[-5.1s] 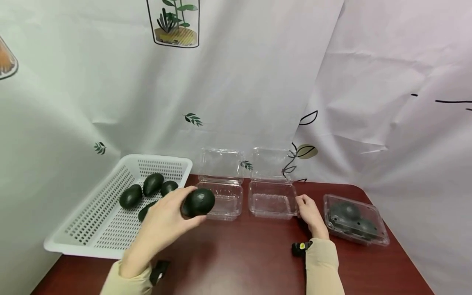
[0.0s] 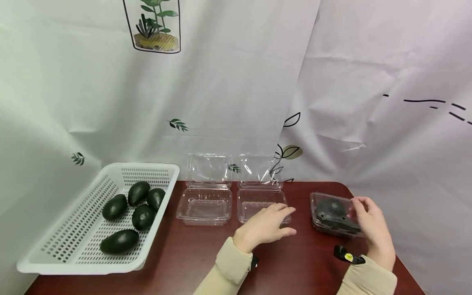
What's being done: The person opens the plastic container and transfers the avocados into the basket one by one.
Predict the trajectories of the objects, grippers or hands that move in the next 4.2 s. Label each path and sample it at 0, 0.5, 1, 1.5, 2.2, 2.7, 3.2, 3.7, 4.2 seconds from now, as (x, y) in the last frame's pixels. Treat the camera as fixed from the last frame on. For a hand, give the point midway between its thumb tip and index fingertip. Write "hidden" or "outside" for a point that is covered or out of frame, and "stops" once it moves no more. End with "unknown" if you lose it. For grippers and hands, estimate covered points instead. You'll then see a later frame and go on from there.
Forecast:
clear plastic clamshell container: (338, 216) (340, 216) (341, 216) (340, 216) (330, 214) (329, 213) stops
left hand: (294, 222) (308, 222) (330, 223) (338, 235) (340, 238) (342, 235) (342, 237) (342, 236) (339, 231)
right hand: (353, 203) (371, 212) (378, 214) (368, 224) (358, 230) (358, 232) stops

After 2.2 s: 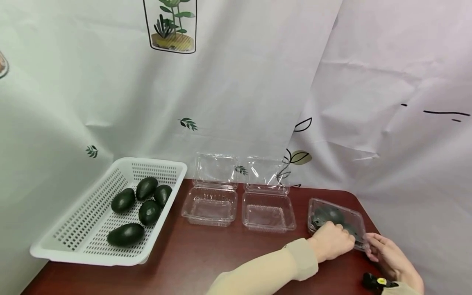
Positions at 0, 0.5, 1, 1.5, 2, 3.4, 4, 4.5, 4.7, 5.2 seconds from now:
clear plastic clamshell container: (337, 223) (336, 221) (335, 220) (334, 221) (334, 219) (325, 218) (321, 217) (323, 217) (320, 217) (324, 217)
left hand: (346, 248) (349, 245) (348, 247) (348, 246) (346, 241) (344, 239) (356, 250) (363, 237) (358, 239) (338, 236)
right hand: (366, 241) (365, 243) (364, 245) (363, 244) (363, 244) (356, 245) (353, 247) (356, 239) (353, 241) (351, 236)

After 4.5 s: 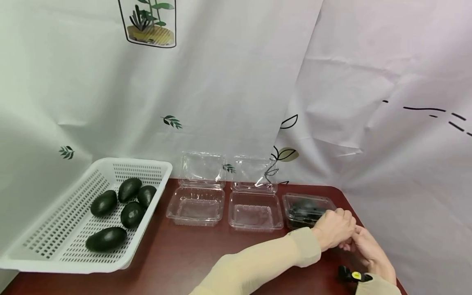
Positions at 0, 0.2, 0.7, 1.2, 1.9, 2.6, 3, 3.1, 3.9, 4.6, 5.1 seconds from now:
clear plastic clamshell container: (310, 214) (307, 213) (311, 214) (313, 213) (314, 211) (316, 209) (321, 211) (320, 210) (319, 211) stops
left hand: (348, 232) (343, 234) (324, 232) (300, 231) (304, 226) (304, 222) (312, 214) (312, 212) (311, 213) (310, 208) (306, 180)
right hand: (341, 234) (339, 236) (336, 232) (339, 231) (314, 230) (300, 226) (300, 227) (300, 228) (346, 212) (338, 217) (338, 217)

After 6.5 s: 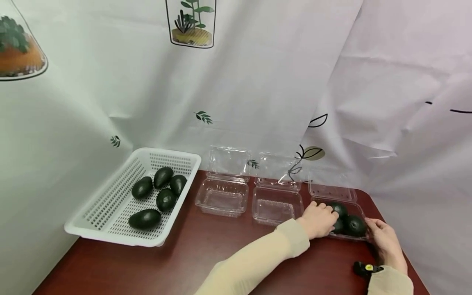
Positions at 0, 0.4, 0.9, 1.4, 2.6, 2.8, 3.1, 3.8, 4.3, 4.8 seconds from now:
dark green avocado: (333, 225) (335, 224) (335, 224) (335, 223) (334, 223) (334, 223) (333, 220) (327, 206) (282, 192) (223, 184)
left hand: (336, 227) (339, 227) (342, 227) (337, 233) (330, 230) (330, 229) (335, 225) (327, 208) (282, 196) (223, 186)

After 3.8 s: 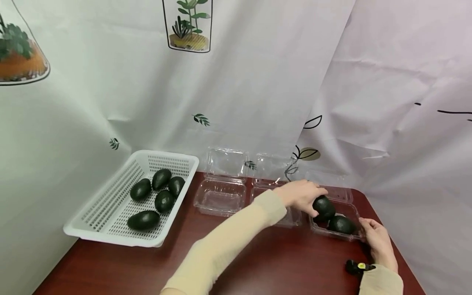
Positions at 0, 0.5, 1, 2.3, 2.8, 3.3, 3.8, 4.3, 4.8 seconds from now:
dark green avocado: (322, 206) (278, 192) (220, 185) (120, 209) (121, 214) (122, 218) stops
left hand: (322, 207) (278, 196) (221, 187) (125, 203) unknown

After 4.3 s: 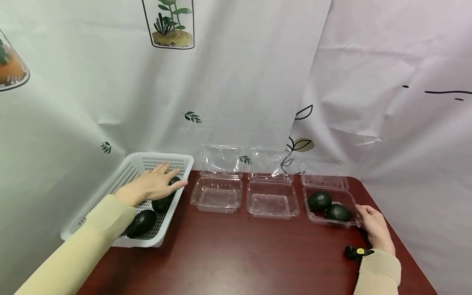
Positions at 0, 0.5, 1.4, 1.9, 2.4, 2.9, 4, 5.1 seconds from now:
dark green avocado: (319, 201) (319, 201) (319, 201) (320, 201) (321, 201) (321, 200) (273, 188) (175, 181)
left hand: (178, 174) (238, 175) (317, 202) (321, 207) (322, 202) (322, 202) (269, 191) (170, 184)

